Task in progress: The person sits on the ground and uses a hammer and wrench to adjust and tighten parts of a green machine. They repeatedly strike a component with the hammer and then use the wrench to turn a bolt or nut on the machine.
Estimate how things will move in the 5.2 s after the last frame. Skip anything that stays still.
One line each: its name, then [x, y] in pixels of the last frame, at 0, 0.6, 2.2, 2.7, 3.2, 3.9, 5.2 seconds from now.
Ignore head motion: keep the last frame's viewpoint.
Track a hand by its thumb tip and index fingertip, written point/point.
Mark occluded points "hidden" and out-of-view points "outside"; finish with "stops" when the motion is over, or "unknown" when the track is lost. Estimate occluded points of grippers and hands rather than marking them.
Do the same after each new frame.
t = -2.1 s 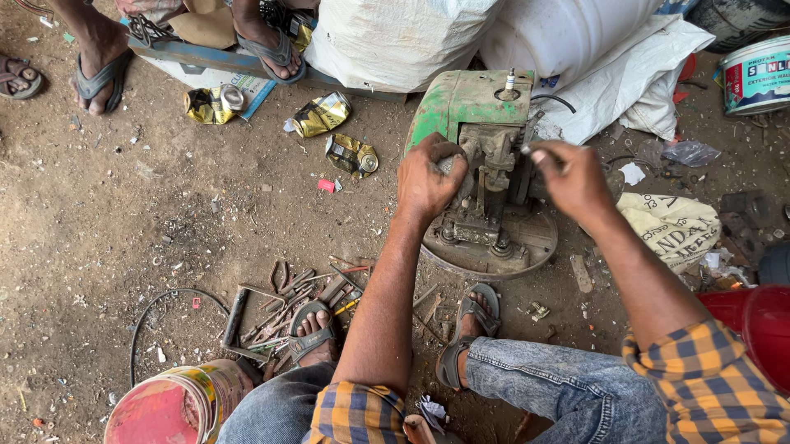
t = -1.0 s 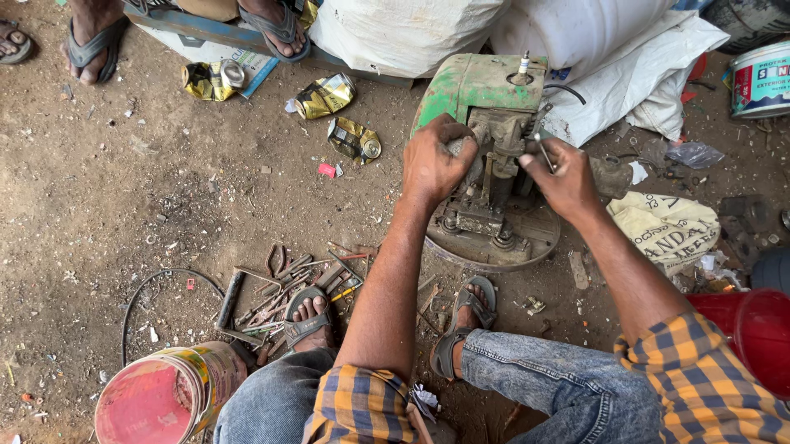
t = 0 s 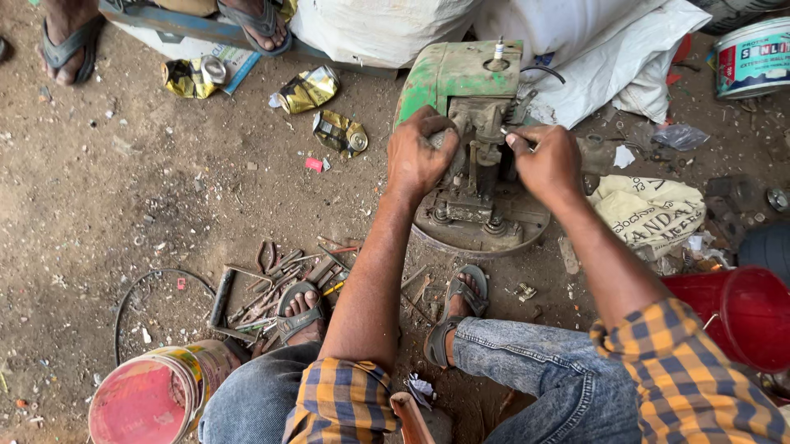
green engine machine: [472, 138] [480, 141] hidden [552, 171] [530, 135] [464, 175] [432, 204]
small steel wrench: [521, 138] [576, 167] hidden hidden hidden hidden [522, 319]
right hand: [513, 139]/[519, 136] [566, 176]/[565, 162] [530, 373]/[541, 378] [542, 361]/[551, 367] [566, 376]/[572, 381] [687, 396]/[691, 400] [505, 322]/[515, 308]

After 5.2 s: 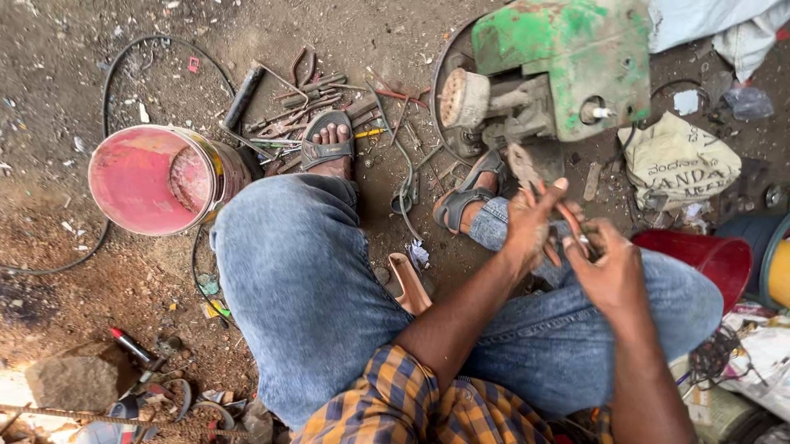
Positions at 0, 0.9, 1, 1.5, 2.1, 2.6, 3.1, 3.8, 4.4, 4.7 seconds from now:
small steel wrench: [588, 245] [636, 220] [630, 217] [599, 206] [579, 187] [562, 200] [577, 188] [570, 198] [594, 201] [579, 198]
orange-handled pliers: [538, 195] [579, 198] [575, 196] [564, 174] [551, 167] [539, 171] [554, 172] [552, 165] [561, 173] [554, 168]
left hand: [565, 184]/[561, 193] [507, 168]/[516, 163] [508, 167]/[514, 161] [516, 174]/[519, 157] [522, 176]/[524, 156] [525, 170]/[527, 150] [530, 157]/[521, 148] [527, 155]/[514, 144] [534, 160]/[514, 146] [532, 152]/[547, 147]
right hand: [569, 242]/[582, 232] [615, 238]/[618, 227] [612, 236]/[615, 223] [593, 221]/[613, 204] [578, 211]/[622, 216] [553, 218]/[592, 218] [562, 210]/[607, 212] [569, 206]/[603, 200] [602, 217]/[624, 209] [584, 218]/[613, 212]

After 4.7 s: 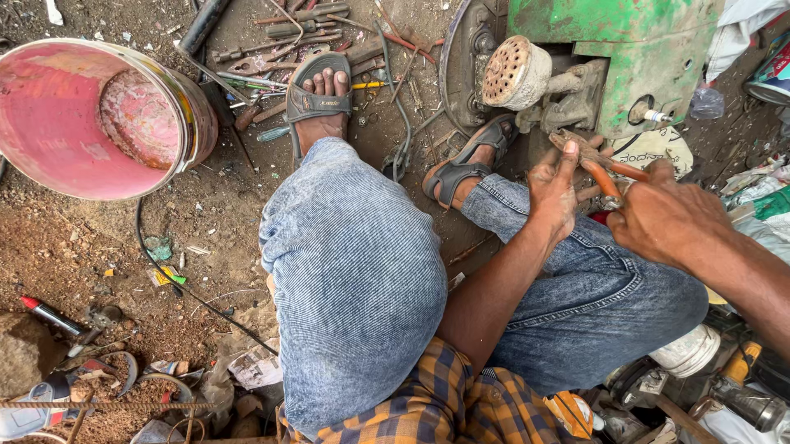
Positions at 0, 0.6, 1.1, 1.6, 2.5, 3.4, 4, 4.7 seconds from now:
small steel wrench: [612, 202] [619, 192] [626, 182] [616, 182] [601, 183] [534, 153] [526, 159] [518, 160]
orange-handled pliers: [592, 164] [589, 173] [588, 171] [590, 164] [514, 206] [492, 165] [477, 168] [471, 168]
left hand: [575, 142]/[585, 137] [573, 138]/[588, 143] [574, 138]/[591, 148] [566, 140]/[594, 134] [534, 165]/[526, 162] [502, 132]/[501, 128] [501, 130]/[494, 125] [490, 129]/[487, 133]
right hand: [617, 225]/[641, 223] [597, 225]/[631, 190] [596, 220]/[646, 232] [614, 215]/[666, 203] [594, 186]/[589, 188] [528, 151]/[522, 147] [528, 154]/[522, 146] [519, 151]/[513, 155]

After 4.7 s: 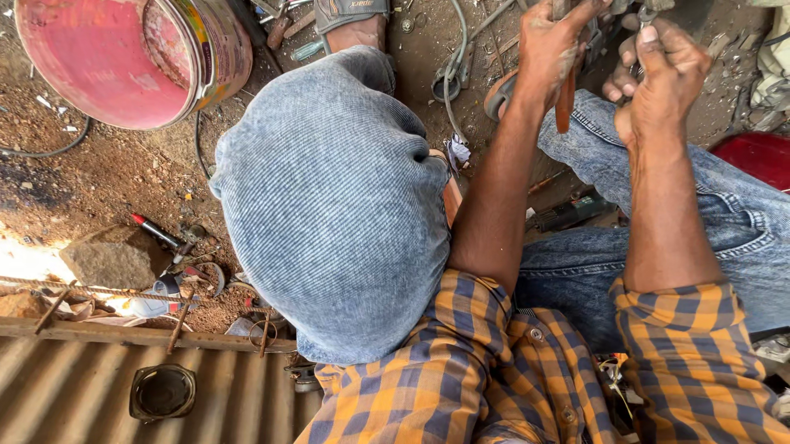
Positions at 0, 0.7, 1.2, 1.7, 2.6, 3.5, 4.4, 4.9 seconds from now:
small steel wrench: [642, 43] [621, 37] [650, 17] [628, 26] [628, 32] [630, 27] stops
orange-handled pliers: [565, 68] [561, 72] [563, 57] [553, 56] [556, 49] [557, 44] [556, 47] [552, 48]
left hand: outside/[594, 9] [595, 2]/[593, 8] outside/[599, 2] outside outside outside [605, 6]/outside [602, 8]/outside
right hand: [645, 27]/[634, 36] [641, 22]/[620, 31] [655, 12]/[641, 32] [643, 15]/[622, 29] [636, 22]/[623, 39] [637, 21]/[625, 23] [645, 12]/[631, 35] [648, 17]/[632, 23]

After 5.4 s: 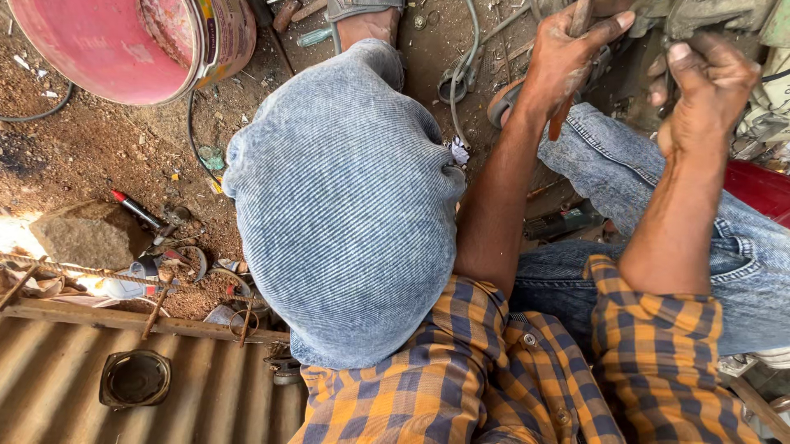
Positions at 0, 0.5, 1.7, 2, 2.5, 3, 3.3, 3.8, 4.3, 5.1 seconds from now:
small steel wrench: [669, 55] [665, 41] [650, 38] [641, 42] [646, 61] [666, 55] [659, 57] [640, 55] [640, 46] [660, 38]
orange-handled pliers: [570, 64] [572, 65] [569, 65] [561, 84] [568, 83] [570, 74] [572, 77] [565, 84] [573, 74] [575, 72]
left hand: [625, 23]/[624, 11] [626, 19]/[628, 10] [621, 21]/[620, 25] [619, 21]/[613, 29] [615, 20]/[610, 33] [624, 15]/[624, 16] [623, 13]/[616, 26] [615, 20]/[608, 34] [625, 17]/[618, 31] [627, 11]/[626, 11]
right hand: [669, 49]/[676, 38] [671, 35]/[671, 49] [659, 42]/[640, 50] [654, 42]/[634, 48] [651, 52]/[649, 51] [672, 47]/[673, 44] [665, 45]/[660, 55] [649, 53]/[651, 55] [645, 53]/[637, 63] [667, 37]/[667, 51]

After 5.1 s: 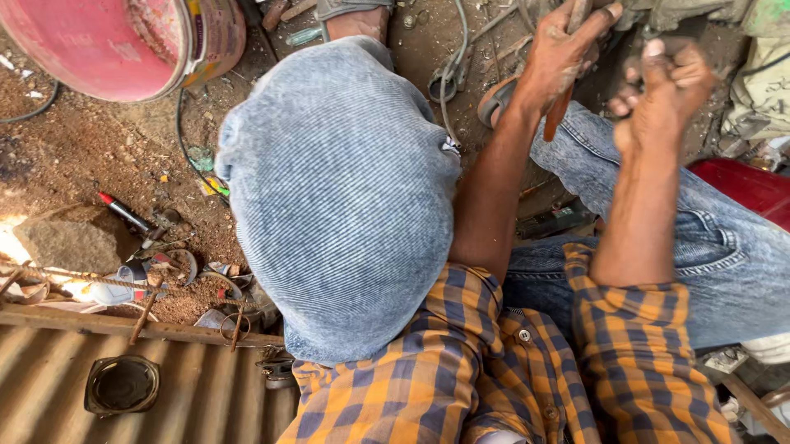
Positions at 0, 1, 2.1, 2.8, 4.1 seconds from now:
orange-handled pliers: [564, 74] [559, 83] [559, 82] [561, 77] [547, 76]
left hand: [613, 15]/[612, 15] [607, 19]/[604, 30] [605, 17]/[605, 17] [608, 18]/[604, 28] [601, 16]/[600, 27]
right hand: [652, 39]/[652, 52] [626, 77]/[633, 61] [647, 42]/[654, 46] [642, 41]/[630, 56] [636, 54]/[665, 45]

